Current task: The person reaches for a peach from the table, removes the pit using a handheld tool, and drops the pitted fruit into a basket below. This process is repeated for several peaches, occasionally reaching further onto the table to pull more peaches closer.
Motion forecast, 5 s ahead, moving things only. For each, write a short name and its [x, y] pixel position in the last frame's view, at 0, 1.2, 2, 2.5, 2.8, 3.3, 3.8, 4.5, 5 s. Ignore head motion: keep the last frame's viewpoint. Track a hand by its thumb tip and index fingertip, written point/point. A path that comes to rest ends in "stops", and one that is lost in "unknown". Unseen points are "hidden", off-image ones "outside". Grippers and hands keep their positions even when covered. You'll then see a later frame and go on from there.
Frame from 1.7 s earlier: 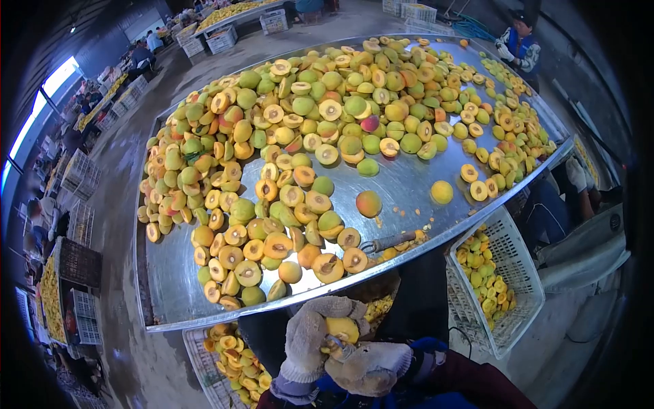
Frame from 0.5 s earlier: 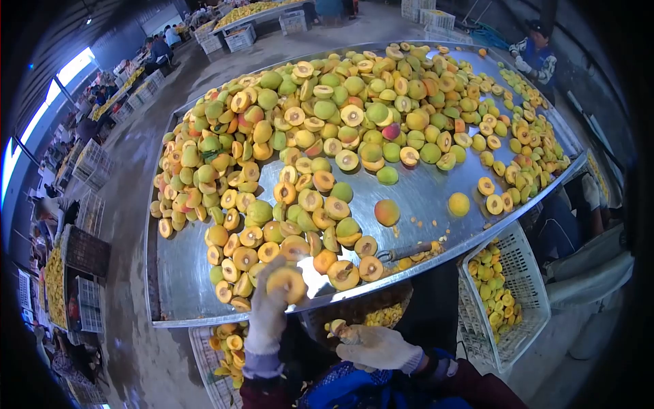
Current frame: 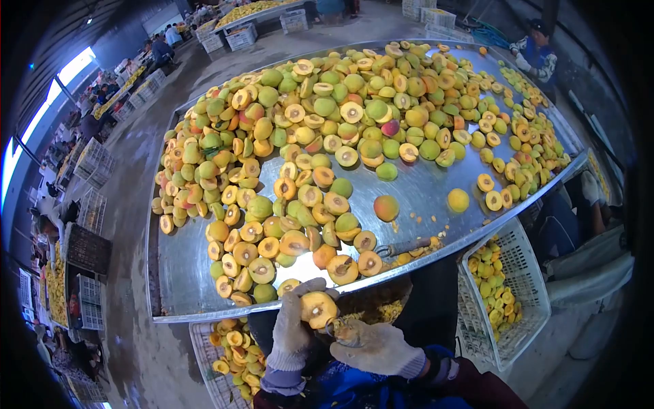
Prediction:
metal pitting tool: [336, 329] hidden [341, 341] [343, 353] [353, 342] [344, 332] [341, 332] [343, 333] [343, 338]
yellow-orange peach half: [318, 309] hidden [346, 328] [349, 341] [268, 333] hidden hidden hidden hidden
yellow-green peach half: [289, 287] [289, 287] [289, 287] [289, 287] [289, 287] [302, 282] [306, 296] [323, 312] [336, 327]
left hand: [285, 294]/[319, 286] [360, 322]/[350, 304] [321, 322]/[349, 306] [314, 319]/[354, 317] [250, 320]/[265, 316] [305, 288]/[291, 280] [316, 301]/[304, 278] [312, 305]/[322, 289] [313, 308]/[339, 300]
right hand: [335, 352]/[336, 336] [357, 365]/[356, 371] [357, 364]/[346, 367] [353, 365]/[342, 370] [356, 348]/[352, 351] [339, 357]/[350, 356] [343, 357]/[338, 347] [339, 358]/[346, 344] [337, 360]/[348, 340]

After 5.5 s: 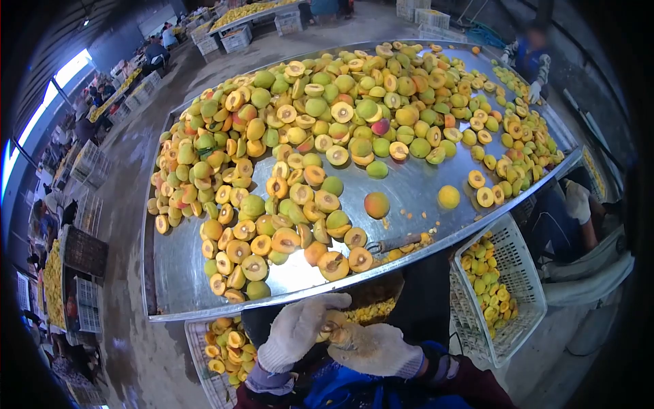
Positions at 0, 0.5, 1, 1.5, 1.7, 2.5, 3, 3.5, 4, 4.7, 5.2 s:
metal pitting tool: [335, 331] [336, 334] [339, 332] [343, 330] [341, 319] [324, 336] [327, 333] hidden hidden [304, 375] [336, 324]
yellow-green peach half: [331, 324] [333, 325] [336, 320] [339, 315] [324, 313] [302, 319] [318, 319] [320, 318] [322, 317] [349, 339] hidden
left hand: [327, 308]/[341, 302] [319, 316]/[336, 296] [351, 321]/[346, 298] [322, 303]/[331, 286] [302, 298]/[319, 280] [271, 308]/[301, 290] [304, 331]/[310, 294] [346, 325]/[351, 306] [345, 309]/[347, 294] [342, 314]/[363, 310] [244, 318]/[240, 314]
right hand: [342, 355]/[330, 345] [332, 361]/[338, 361] [343, 355]/[343, 364] [333, 351]/[343, 357] [331, 339]/[333, 340] [323, 359]/[317, 345] [325, 358]/[319, 358] [345, 356]/[337, 367] [339, 349]/[338, 359] [335, 371]/[330, 380] [335, 339]/[345, 349]

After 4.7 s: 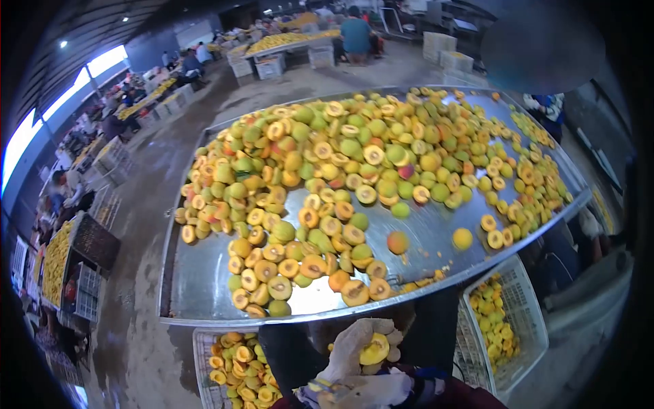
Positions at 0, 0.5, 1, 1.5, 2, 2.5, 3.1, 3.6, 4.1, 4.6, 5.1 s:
metal pitting tool: [321, 385] [356, 341] [362, 334] [368, 335] [360, 340] [360, 344] [359, 355] [359, 364] [357, 352] [345, 346] [329, 336]
orange peach half: [339, 280] [339, 280] [337, 280] [334, 281] [342, 323] [357, 330] [376, 330] [375, 340] hidden hidden hidden
pale green peach half: [279, 287] [279, 287] [279, 287] [279, 287] [279, 287] [279, 287] [279, 287] [279, 287] [279, 287] [292, 300] [312, 317]
left hand: [367, 328]/[384, 327] [268, 330]/[264, 326] [344, 281]/[348, 264] [332, 275]/[332, 267] [318, 305]/[342, 306] [337, 324]/[350, 311] [381, 335]/[369, 311] [362, 341]/[366, 326] [262, 328]/[262, 323] [288, 292]/[272, 281] [299, 311]/[305, 298]
right hand: [350, 384]/[345, 391] [355, 353]/[362, 364] [359, 350]/[368, 358] [363, 352]/[368, 357] [360, 358]/[358, 345] [354, 363]/[352, 354] [370, 367]/[373, 383] [370, 361]/[356, 373] [367, 368]/[353, 375] [342, 367]/[353, 373] [328, 364]/[329, 358]

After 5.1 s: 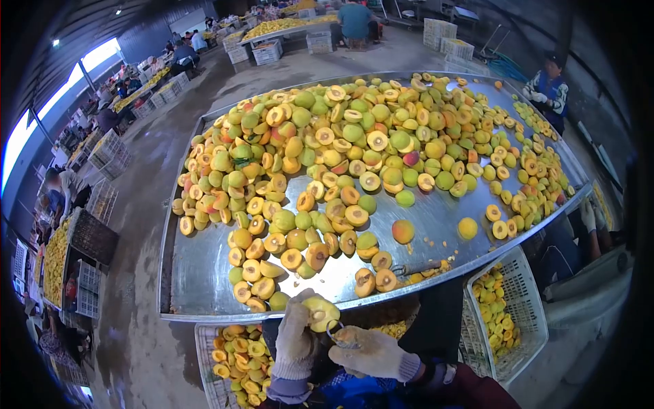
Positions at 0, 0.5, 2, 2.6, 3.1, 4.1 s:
metal pitting tool: [338, 332] [346, 335] [352, 338] [360, 340] [371, 354] [373, 348]
pale green peach half: [320, 313] [336, 323] [341, 330] [363, 331] [362, 337] [358, 330]
left hand: [307, 308]/[311, 293] [315, 321]/[321, 303] [313, 326]/[327, 300] [344, 347]/[340, 310] [384, 330]/[382, 317] [376, 321]/[383, 310]
right hand: [338, 362]/[338, 355] [344, 362]/[339, 353] [348, 362]/[345, 349] [357, 371]/[355, 369] [372, 372]/[371, 381] [376, 368]/[370, 378]

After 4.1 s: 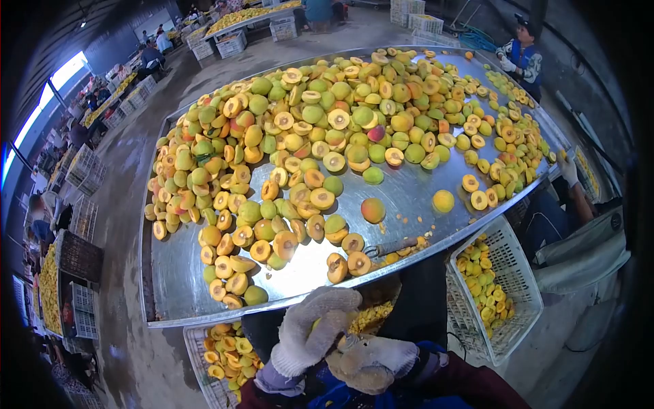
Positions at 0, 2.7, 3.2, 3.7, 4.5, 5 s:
metal pitting tool: [340, 342] hidden hidden hidden [311, 339] [324, 353]
golden peach half: [261, 251] hidden hidden hidden [291, 335] [308, 339]

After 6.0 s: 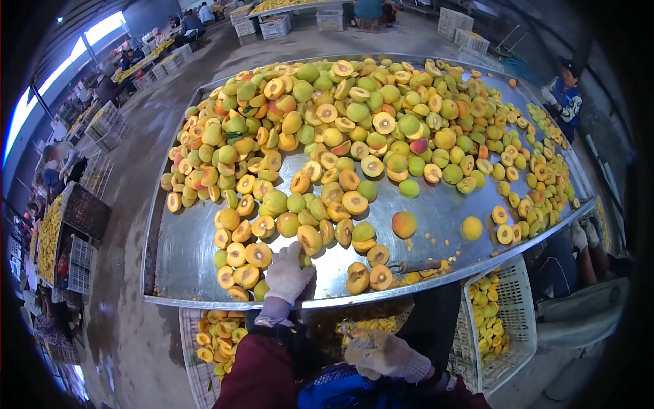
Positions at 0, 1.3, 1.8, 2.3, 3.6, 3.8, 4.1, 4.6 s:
metal pitting tool: [350, 333] [365, 364] [363, 357] [360, 351] [332, 343] [338, 342] [344, 343] [346, 357]
large orange peach half: [309, 240] [309, 240] [309, 240] [309, 240] [315, 325] [319, 331] [331, 339] [343, 345]
left hand: [313, 270]/[296, 249] [356, 338]/[360, 322] [382, 358]/[377, 333] [256, 319]/[255, 316] [297, 311]/[307, 298] [296, 319]/[310, 304] [309, 335]/[320, 309] [338, 331]/[340, 321]
right hand: [346, 356]/[347, 355] [360, 382]/[356, 387] [384, 377]/[359, 364] [364, 376]/[377, 380] [334, 376]/[338, 366] [337, 375]/[339, 366] [345, 374]/[339, 364] [340, 379]/[342, 383]

